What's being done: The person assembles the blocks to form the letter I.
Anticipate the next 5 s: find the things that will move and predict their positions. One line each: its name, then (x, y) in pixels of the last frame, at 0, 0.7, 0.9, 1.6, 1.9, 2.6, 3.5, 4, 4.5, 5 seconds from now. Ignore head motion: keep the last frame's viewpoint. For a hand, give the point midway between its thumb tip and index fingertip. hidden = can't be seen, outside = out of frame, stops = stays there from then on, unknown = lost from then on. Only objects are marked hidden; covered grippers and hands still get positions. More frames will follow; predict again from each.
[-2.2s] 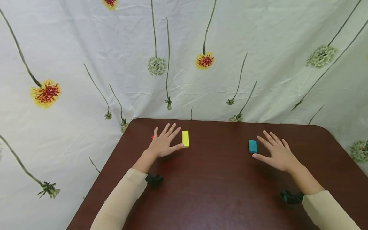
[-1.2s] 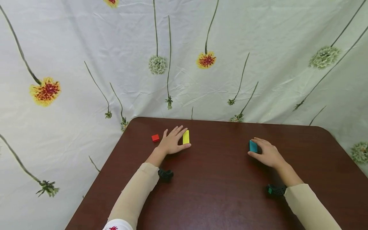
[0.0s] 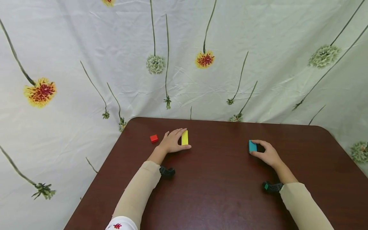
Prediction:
yellow rectangular block: (185, 137) (185, 138) (185, 138) (185, 139) (189, 139) (195, 142) (206, 147) (210, 150) (212, 152) (213, 154)
left hand: (181, 137) (180, 138) (180, 138) (180, 139) (184, 139) (190, 143) (201, 147) (205, 151) (207, 153) (208, 154)

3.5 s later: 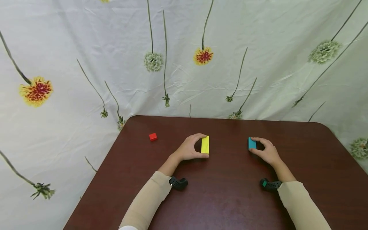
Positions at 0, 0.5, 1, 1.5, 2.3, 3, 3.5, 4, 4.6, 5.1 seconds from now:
yellow rectangular block: (205, 145) (209, 148) (211, 150) (212, 152) stops
left hand: (200, 145) (204, 149) (206, 151) (207, 152) (206, 153) (206, 152) (204, 147) stops

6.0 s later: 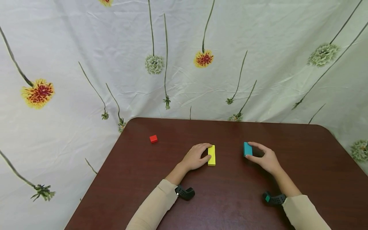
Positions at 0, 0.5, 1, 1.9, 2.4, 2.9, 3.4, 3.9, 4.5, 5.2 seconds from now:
teal rectangular block: (248, 149) (244, 152) (238, 156) (230, 163) (222, 167) (216, 171) (212, 175) stops
right hand: (240, 148) (236, 151) (230, 156) (221, 163) (213, 168) (207, 171) (203, 175) (202, 177) (202, 177) (201, 174)

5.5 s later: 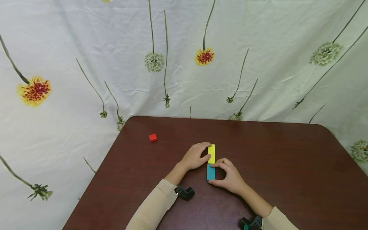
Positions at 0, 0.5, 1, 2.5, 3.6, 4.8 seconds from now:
right hand: (201, 172) (202, 172) (202, 171) (203, 159) (203, 159) unknown

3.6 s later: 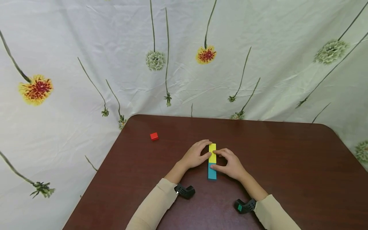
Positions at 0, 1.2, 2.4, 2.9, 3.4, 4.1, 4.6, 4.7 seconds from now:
left hand: (204, 148) (166, 130) (146, 135) (146, 136) (146, 136) (146, 136) (149, 133) (151, 132)

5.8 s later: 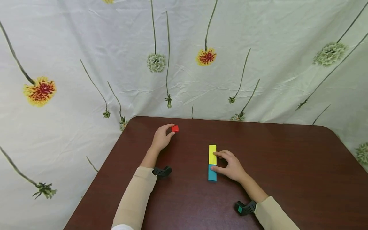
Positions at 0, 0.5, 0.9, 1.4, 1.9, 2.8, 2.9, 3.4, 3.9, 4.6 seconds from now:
small red cube: (175, 128) (185, 128) (193, 130) (202, 134) (207, 136) (212, 139) stops
left hand: (168, 128) (177, 127) (185, 129) (194, 133) (199, 135) (204, 137) stops

